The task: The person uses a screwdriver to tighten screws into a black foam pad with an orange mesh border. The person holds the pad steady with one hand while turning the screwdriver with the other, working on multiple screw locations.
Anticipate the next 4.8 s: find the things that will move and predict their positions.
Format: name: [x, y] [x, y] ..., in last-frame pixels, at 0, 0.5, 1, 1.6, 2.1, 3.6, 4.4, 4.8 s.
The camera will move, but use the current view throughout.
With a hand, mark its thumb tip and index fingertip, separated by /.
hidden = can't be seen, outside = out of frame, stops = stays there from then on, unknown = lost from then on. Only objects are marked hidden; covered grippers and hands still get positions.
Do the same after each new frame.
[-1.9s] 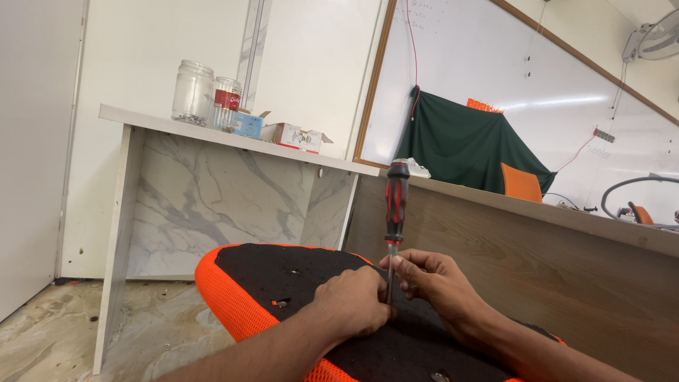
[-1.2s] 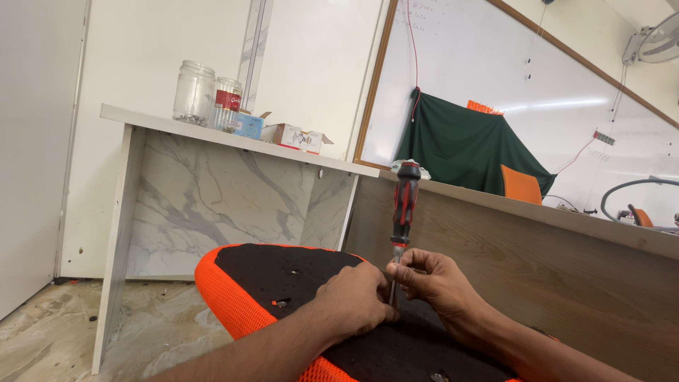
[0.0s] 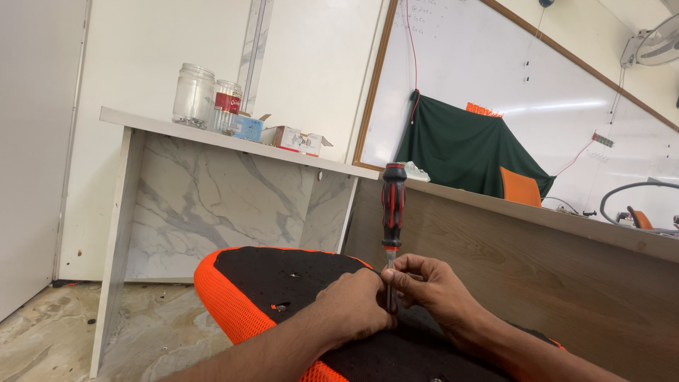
red and black screwdriver: [392, 233] [406, 237] [374, 259] [385, 257] [334, 255] [378, 236] [385, 232] [383, 234]
black pad with orange mesh border: [344, 318] [347, 317] [350, 316] [366, 318] [369, 317] [368, 310] stops
left hand: [391, 326]/[384, 311] [260, 282]/[202, 291] [266, 286]/[238, 315] [314, 309]/[258, 348] [318, 309]/[291, 349] [370, 346]/[356, 345] [318, 298]/[332, 307] [335, 294]/[337, 302]
right hand: [387, 272]/[387, 281] [397, 263]/[394, 273] [389, 276]/[386, 292] [406, 272]/[402, 285] [359, 273]/[355, 288] [373, 265]/[368, 270] stops

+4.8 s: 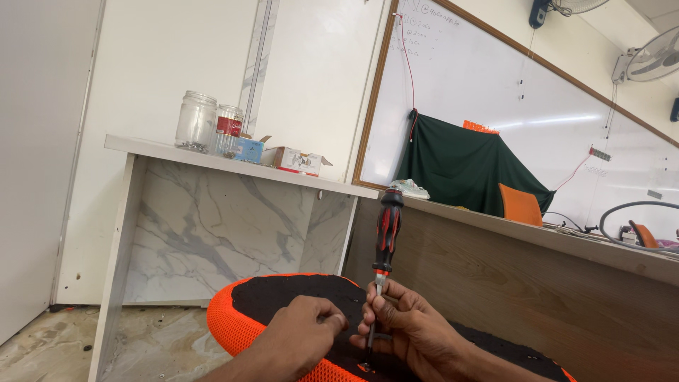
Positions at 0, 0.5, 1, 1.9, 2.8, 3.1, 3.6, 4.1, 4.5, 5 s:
left hand: [334, 323]/[337, 330] [350, 344]/[347, 347] [370, 355]/[366, 342] [375, 354]/[366, 350] [373, 361]/[359, 353] [371, 361]/[362, 355] [373, 359]/[363, 356] [372, 358]/[364, 357] [371, 356]/[368, 356] [371, 354]/[368, 352]
right hand: [373, 297]/[366, 297] [372, 296]/[367, 306] [387, 264]/[369, 274] [369, 300]/[361, 296] [368, 301]/[364, 298] [367, 300]/[361, 303] stops

